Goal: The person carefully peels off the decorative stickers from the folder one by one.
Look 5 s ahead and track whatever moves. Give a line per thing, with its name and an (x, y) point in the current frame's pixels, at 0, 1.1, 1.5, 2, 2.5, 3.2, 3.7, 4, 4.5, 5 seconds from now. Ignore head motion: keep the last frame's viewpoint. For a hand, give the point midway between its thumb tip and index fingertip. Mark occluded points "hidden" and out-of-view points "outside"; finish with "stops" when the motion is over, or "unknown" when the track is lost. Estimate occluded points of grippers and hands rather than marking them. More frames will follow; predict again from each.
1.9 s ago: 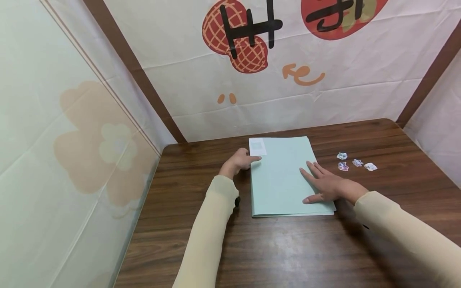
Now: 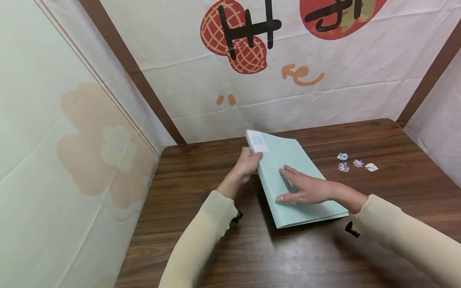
mint green folder: (294, 178) (298, 166) (294, 155) (295, 157) (284, 160) (281, 140) (293, 141) (292, 154) (284, 167) (277, 177)
pink and black cartoon sticker: hidden hidden hidden hidden hidden (297, 156) (305, 146) (304, 152) (295, 165) (286, 174)
purple cartoon sticker: hidden hidden hidden hidden hidden (279, 141) (293, 129) (294, 136) (285, 151) (278, 162)
left hand: (251, 151) (260, 149) (267, 150) (268, 157) (256, 153) (252, 148) (246, 146) (245, 148) (242, 157) (237, 171)
right hand: (271, 181) (278, 176) (290, 171) (301, 168) (301, 172) (298, 160) (309, 142) (308, 150) (301, 161) (294, 169)

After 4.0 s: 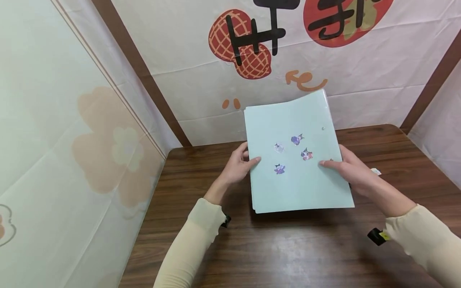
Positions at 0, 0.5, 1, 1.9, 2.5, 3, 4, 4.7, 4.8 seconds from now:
mint green folder: (295, 156) (287, 169) (280, 179) stops
pink and black cartoon sticker: (307, 154) (298, 167) (290, 176) stops
purple cartoon sticker: (297, 139) (289, 154) (282, 165) (282, 168) stops
left hand: (249, 150) (246, 159) (241, 173) (239, 176) (241, 175) (249, 180) unknown
right hand: (311, 153) (304, 164) (297, 171) (296, 174) (297, 174) (297, 173) (295, 168) (285, 173) (284, 173)

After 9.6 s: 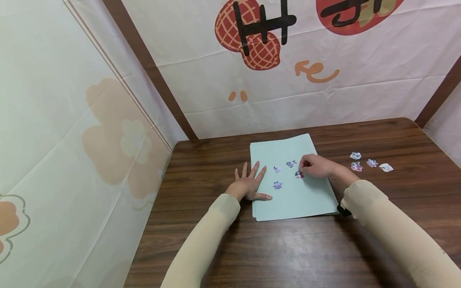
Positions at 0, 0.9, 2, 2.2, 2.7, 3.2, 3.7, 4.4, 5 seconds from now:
pink and black cartoon sticker: (299, 174) (299, 174) (326, 171) (336, 171) (364, 176) (373, 175) stops
right hand: (291, 169) (292, 170) (317, 165) (326, 165) (356, 170) (366, 170) (364, 173) stops

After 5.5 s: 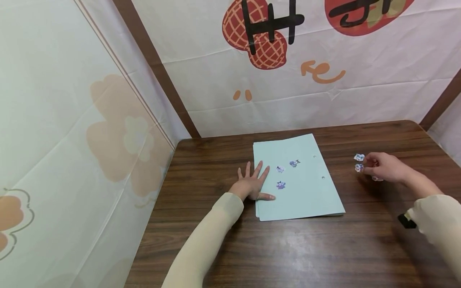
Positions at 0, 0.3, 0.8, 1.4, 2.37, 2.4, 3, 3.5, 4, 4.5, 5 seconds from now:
right hand: (352, 167) (337, 165) (308, 166) (293, 163) (289, 163) stops

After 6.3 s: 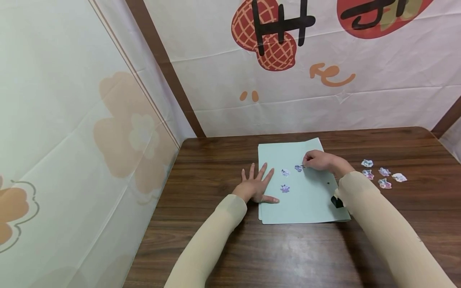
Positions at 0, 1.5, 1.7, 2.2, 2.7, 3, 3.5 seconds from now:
purple cartoon sticker: (300, 168) (300, 166) (303, 166) (332, 165) (353, 169) stops
right hand: (294, 164) (296, 163) (299, 162) (327, 161) (348, 166) stops

